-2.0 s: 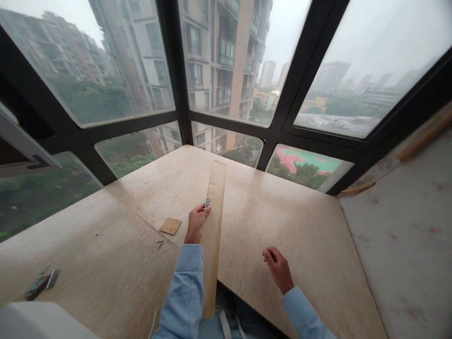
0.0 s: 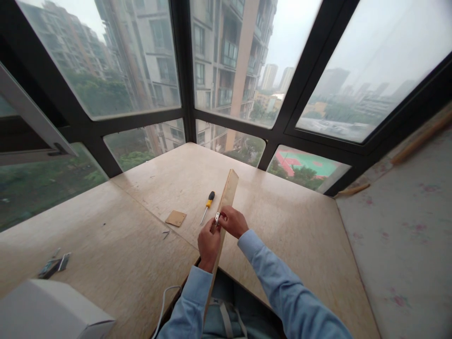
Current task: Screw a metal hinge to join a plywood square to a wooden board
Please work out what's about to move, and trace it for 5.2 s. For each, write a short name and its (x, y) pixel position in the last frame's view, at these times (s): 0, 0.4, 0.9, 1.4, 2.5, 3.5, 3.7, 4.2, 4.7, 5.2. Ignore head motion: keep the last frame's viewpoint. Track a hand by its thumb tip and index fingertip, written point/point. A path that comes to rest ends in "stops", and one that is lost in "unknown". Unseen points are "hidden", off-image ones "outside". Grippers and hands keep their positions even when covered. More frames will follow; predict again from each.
long wooden board: (220, 231) (221, 239) (213, 243) (214, 246) (210, 246) (212, 246) (210, 246) (207, 239) (205, 243) (191, 240)
small metal hinge: (218, 218) (218, 221) (209, 221) (209, 222) (206, 220) (208, 221) (205, 221) (204, 218) (200, 219) (182, 223)
left hand: (220, 224)/(219, 219) (222, 227)/(219, 222) (211, 228)/(208, 221) (213, 227)/(209, 221) (209, 227)/(209, 222) (209, 226)/(208, 222) (207, 225)/(206, 222) (203, 223)/(205, 219) (203, 223)/(198, 219) (184, 230)/(179, 225)
right hand: (222, 217)/(223, 218) (221, 222)/(222, 221) (224, 215)/(227, 222) (212, 228)/(212, 230) (209, 229)/(209, 229) (211, 229)/(211, 227) (210, 226)/(209, 228) (209, 224)/(208, 228) (205, 222)/(205, 224) (208, 212)/(208, 214)

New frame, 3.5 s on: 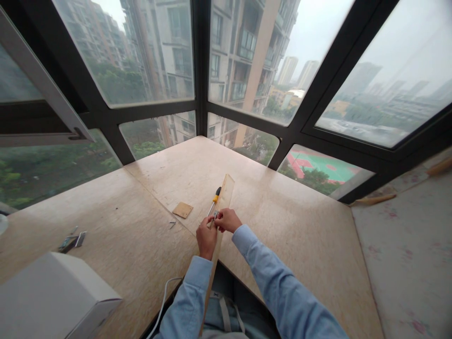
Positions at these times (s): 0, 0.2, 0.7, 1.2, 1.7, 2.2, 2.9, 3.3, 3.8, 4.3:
long wooden board: (217, 241) (215, 241) (212, 234) (210, 238) (196, 233) (188, 238) (201, 247) (205, 248) (197, 237) (190, 227)
small metal hinge: (215, 216) (212, 215) (211, 213) (207, 213) (189, 216) (181, 219) (195, 218) (199, 223) (189, 221) (180, 220)
left hand: (215, 221)/(214, 216) (213, 220)/(212, 217) (210, 218)/(211, 214) (209, 218)/(205, 213) (190, 222)/(185, 217) (183, 225)/(180, 221) (197, 222)/(193, 221) (202, 229)/(196, 225) unknown
right hand: (217, 224)/(217, 223) (216, 221)/(215, 223) (216, 219)/(214, 223) (211, 217)/(211, 219) (214, 207)/(214, 209) (203, 209)/(202, 209) (196, 220)/(197, 225) (201, 227)/(202, 230) (213, 202)/(215, 205) unknown

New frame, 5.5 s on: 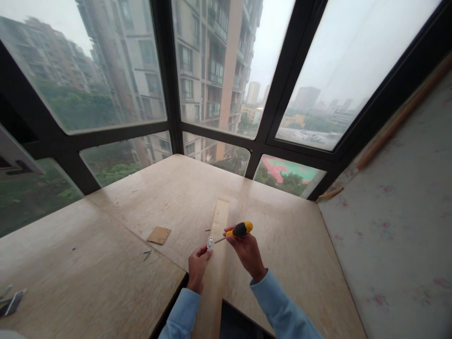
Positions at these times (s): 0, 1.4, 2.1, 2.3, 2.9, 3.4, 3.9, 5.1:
long wooden board: (217, 264) (214, 267) (209, 267) (210, 268) (209, 273) (207, 279) (205, 282) (199, 287)
small metal hinge: (210, 243) (205, 250) (201, 245) (201, 246) (200, 251) (199, 254) (195, 255) (191, 253)
yellow and black screwdriver: (234, 233) (207, 238) (208, 228) (204, 227) (199, 227) (199, 232) (195, 233) (193, 232)
left hand: (214, 250)/(211, 246) (209, 253)/(206, 249) (204, 253)/(203, 250) (206, 252)/(204, 250) (205, 256)/(203, 251) (203, 261)/(200, 256) (200, 261)/(197, 258) (195, 261)/(192, 258)
right hand: (228, 238)/(227, 232) (201, 244)/(203, 241) (200, 238)/(202, 227) (195, 235)/(204, 225) (194, 235)/(194, 221) (194, 241)/(194, 222) (192, 242)/(195, 217) (186, 240)/(189, 221)

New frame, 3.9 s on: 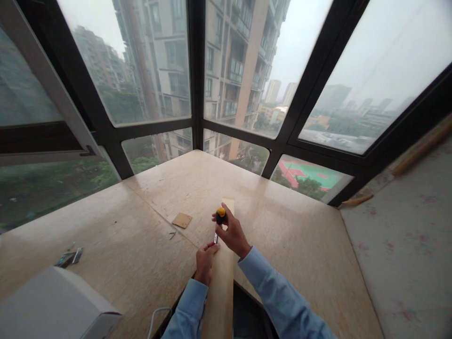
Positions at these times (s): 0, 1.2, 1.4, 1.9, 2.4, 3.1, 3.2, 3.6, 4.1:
long wooden board: (224, 264) (219, 267) (219, 265) (219, 261) (221, 250) (226, 248) (226, 248) (229, 247) (232, 244)
yellow and black screwdriver: (220, 218) (218, 217) (216, 218) (216, 221) (205, 219) (214, 220) (218, 217) (222, 213) (213, 214)
left hand: (221, 245)/(217, 243) (216, 244)/(212, 242) (216, 245)/(212, 242) (215, 245)/(212, 243) (214, 245)/(215, 245) (218, 246)/(217, 245) (220, 245)/(218, 243) (224, 244)/(223, 242) (229, 243)/(229, 243)
right hand: (216, 226)/(219, 205) (212, 223)/(214, 207) (209, 223)/(215, 212) (207, 228)/(218, 205) (203, 226)/(206, 211) (209, 224)/(210, 217) (209, 221)/(213, 215) (210, 218)/(220, 214) (208, 220)/(212, 207)

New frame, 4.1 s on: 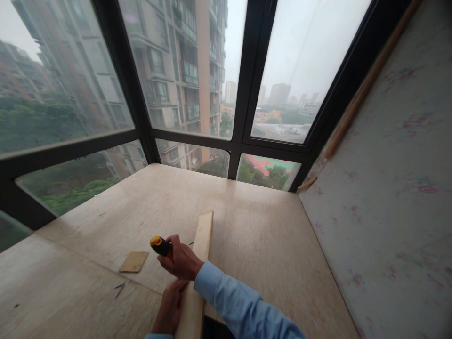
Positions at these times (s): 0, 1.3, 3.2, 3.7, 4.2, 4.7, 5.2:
long wooden board: (196, 277) (189, 296) (177, 299) (178, 302) (178, 301) (179, 300) (179, 307)
yellow and black screwdriver: (165, 250) (153, 262) hidden (167, 278) (164, 287) (165, 289) (170, 279)
left hand: (193, 277)/(194, 276) (183, 292)/(183, 291) (164, 294)/(169, 292) (166, 296)/(171, 298) stops
right hand: (158, 261)/(164, 240) (145, 274)/(150, 242) unknown

